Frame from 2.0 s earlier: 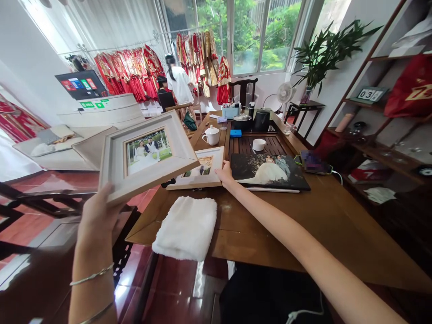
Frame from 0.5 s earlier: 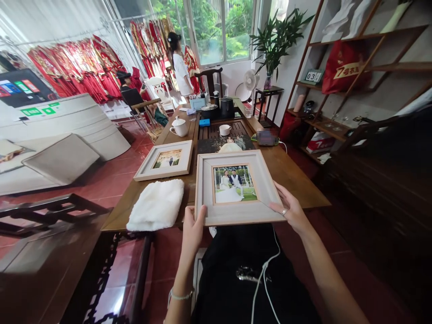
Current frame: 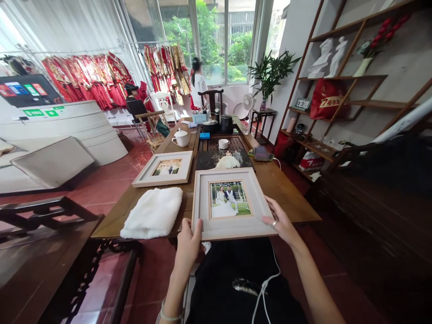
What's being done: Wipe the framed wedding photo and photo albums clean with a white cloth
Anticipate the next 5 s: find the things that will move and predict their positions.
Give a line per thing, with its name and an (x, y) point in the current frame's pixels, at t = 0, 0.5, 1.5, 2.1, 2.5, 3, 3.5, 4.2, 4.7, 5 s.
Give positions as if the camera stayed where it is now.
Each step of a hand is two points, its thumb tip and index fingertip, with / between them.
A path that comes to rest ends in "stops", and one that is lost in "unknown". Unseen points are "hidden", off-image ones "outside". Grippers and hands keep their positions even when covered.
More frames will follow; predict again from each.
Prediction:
fluffy white cloth: (154, 212) (154, 212) (160, 211) (172, 209) (194, 203) (195, 196) (197, 193) (200, 184) (197, 224) (199, 204)
left hand: (201, 220)/(194, 229) (199, 223)/(199, 223) (151, 212)/(149, 205) (162, 226)/(164, 213) (190, 222)/(194, 200) (197, 211)/(199, 193) (196, 203)/(202, 184) (200, 195)/(210, 178) (193, 247)/(213, 214) (203, 215)/(214, 193)
right hand: (261, 215)/(261, 196) (261, 213)/(259, 198) (255, 197)/(255, 190) (255, 197)/(255, 191) (255, 197)/(255, 190) (255, 198)/(255, 190) (255, 198)/(251, 186) (253, 196)/(242, 194) stops

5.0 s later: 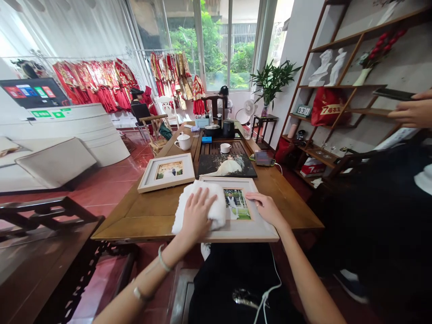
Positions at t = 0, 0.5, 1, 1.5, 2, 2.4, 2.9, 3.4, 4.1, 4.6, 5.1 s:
fluffy white cloth: (200, 207) (208, 183) (221, 221) (214, 206) (225, 189) (231, 208) (225, 195) (233, 184) (239, 233) (212, 198) (213, 185)
left hand: (205, 218)/(216, 196) (214, 193)/(223, 178) (223, 237)/(239, 217) (208, 209)/(224, 199) (225, 191)/(231, 180) (225, 212)/(235, 207) (223, 197)/(231, 192) (230, 191)/(244, 183) (223, 248)/(248, 242) (208, 208)/(219, 197) (208, 193)/(216, 183)

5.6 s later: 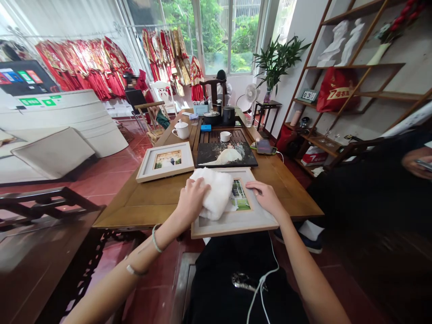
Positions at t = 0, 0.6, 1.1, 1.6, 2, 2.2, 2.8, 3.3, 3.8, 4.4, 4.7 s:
fluffy white cloth: (211, 193) (208, 190) (209, 176) (209, 211) (209, 187) (210, 177) (213, 196) (192, 193) (202, 173) (205, 205) (206, 213)
left hand: (200, 196)/(209, 190) (199, 197)/(206, 187) (202, 183)/(206, 176) (193, 217)/(203, 209) (203, 188)/(216, 179) (207, 178)/(216, 171) (201, 207)/(222, 196) (188, 205)/(200, 189) (204, 182)/(217, 168) (200, 218)/(224, 205) (206, 233)/(227, 207)

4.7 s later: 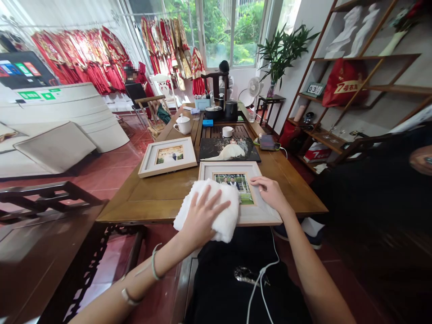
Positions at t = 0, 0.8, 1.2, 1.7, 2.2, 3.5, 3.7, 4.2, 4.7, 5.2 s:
fluffy white cloth: (209, 209) (231, 174) (236, 172) (239, 202) (214, 212) (207, 191) (207, 214) (207, 184) (210, 171) (217, 204)
left hand: (209, 228)/(230, 202) (237, 181)/(247, 168) (237, 180)/(253, 174) (236, 214)/(260, 211) (204, 230)/(230, 215) (200, 205)/(220, 189) (193, 234)/(220, 209) (205, 195)/(220, 179) (212, 181)/(223, 168) (214, 226)/(237, 206)

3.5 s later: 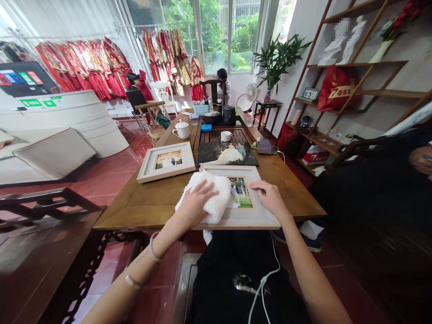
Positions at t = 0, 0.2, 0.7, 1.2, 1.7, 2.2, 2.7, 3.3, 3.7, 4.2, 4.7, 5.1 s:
fluffy white cloth: (205, 196) (206, 219) (206, 188) (208, 175) (216, 208) (218, 201) (234, 176) (235, 195) (237, 214) (204, 198) (206, 176) (205, 196)
left hand: (199, 210)/(219, 194) (191, 240)/(219, 213) (204, 199)/(218, 183) (210, 185)/(222, 173) (213, 232)/(236, 211) (221, 213)/(234, 195) (240, 180)/(251, 173) (234, 207)/(255, 200) (229, 229)/(257, 230) (203, 213)/(221, 196) (208, 183)/(218, 169) (200, 213)/(219, 193)

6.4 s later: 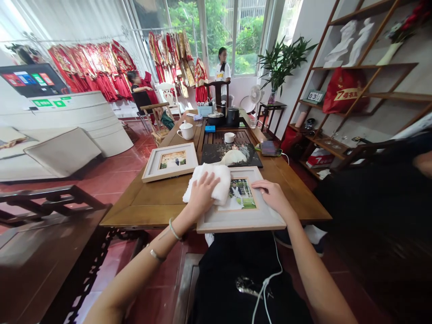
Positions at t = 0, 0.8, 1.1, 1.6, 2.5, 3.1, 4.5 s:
fluffy white cloth: (209, 184) (209, 208) (212, 179) (215, 191) (222, 180) (237, 178) (209, 179)
left hand: (209, 197)/(221, 180) (204, 227)/(221, 203) (216, 190)/(226, 176) (221, 204)/(232, 191) (226, 186)/(236, 176) (238, 186)/(252, 182) (210, 187)/(222, 174)

